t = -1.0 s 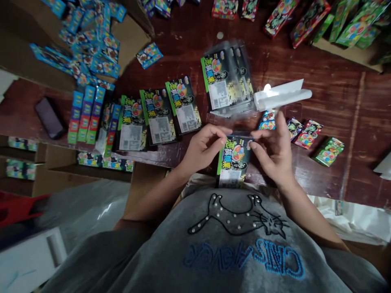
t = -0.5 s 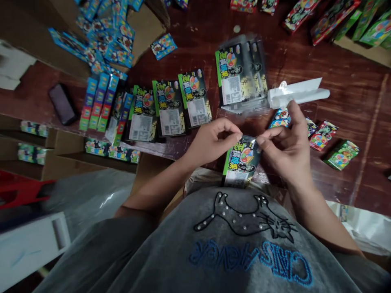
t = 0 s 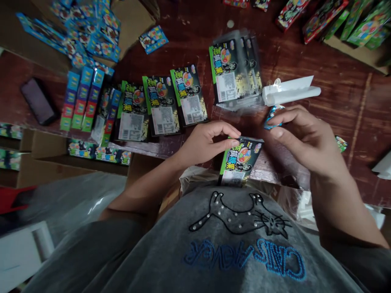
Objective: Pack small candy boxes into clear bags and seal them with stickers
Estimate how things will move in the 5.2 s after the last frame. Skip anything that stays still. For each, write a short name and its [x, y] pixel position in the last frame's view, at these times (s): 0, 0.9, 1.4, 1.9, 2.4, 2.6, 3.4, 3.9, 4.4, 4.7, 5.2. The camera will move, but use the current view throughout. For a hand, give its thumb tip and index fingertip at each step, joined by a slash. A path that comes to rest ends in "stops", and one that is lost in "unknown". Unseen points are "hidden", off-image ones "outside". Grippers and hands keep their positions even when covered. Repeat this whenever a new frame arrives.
filled clear candy bag with green-black print: [241, 161] [189, 117] [67, 89] [69, 93] stops
empty clear candy bag with green-black print: [225, 73] [225, 73] [225, 73] [225, 73] [229, 69] [222, 79] [224, 100] [226, 138] [225, 145] [223, 151] [237, 142]
left hand: [239, 145]/[238, 140] [61, 105]/[27, 96] outside/[53, 106] outside [218, 52]/[215, 53] [230, 56]/[211, 45] [230, 80]/[226, 80] [237, 132]/[226, 137] [235, 139]/[226, 144] [234, 141]/[227, 146] [238, 140]/[241, 132]
right hand: [265, 138]/[264, 129] [185, 75]/[189, 74] [66, 47]/[76, 45] [187, 80]/[200, 50] [238, 83]/[249, 75] [255, 74]/[253, 74] [236, 97]/[250, 84] [237, 118]/[239, 108] [232, 124]/[229, 110] [228, 140]/[233, 132] [247, 133]/[250, 123]

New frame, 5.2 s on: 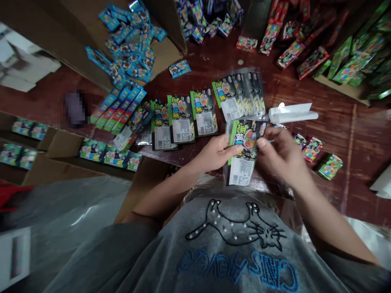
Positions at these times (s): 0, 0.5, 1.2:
empty clear candy bag with green-black print: [243, 151] [235, 141] [241, 163]
left hand: [246, 148]/[247, 142] [239, 151]/[231, 141] [241, 178]/[258, 163]
right hand: [254, 142]/[256, 135] [246, 151]/[249, 146] [266, 151]/[273, 133]

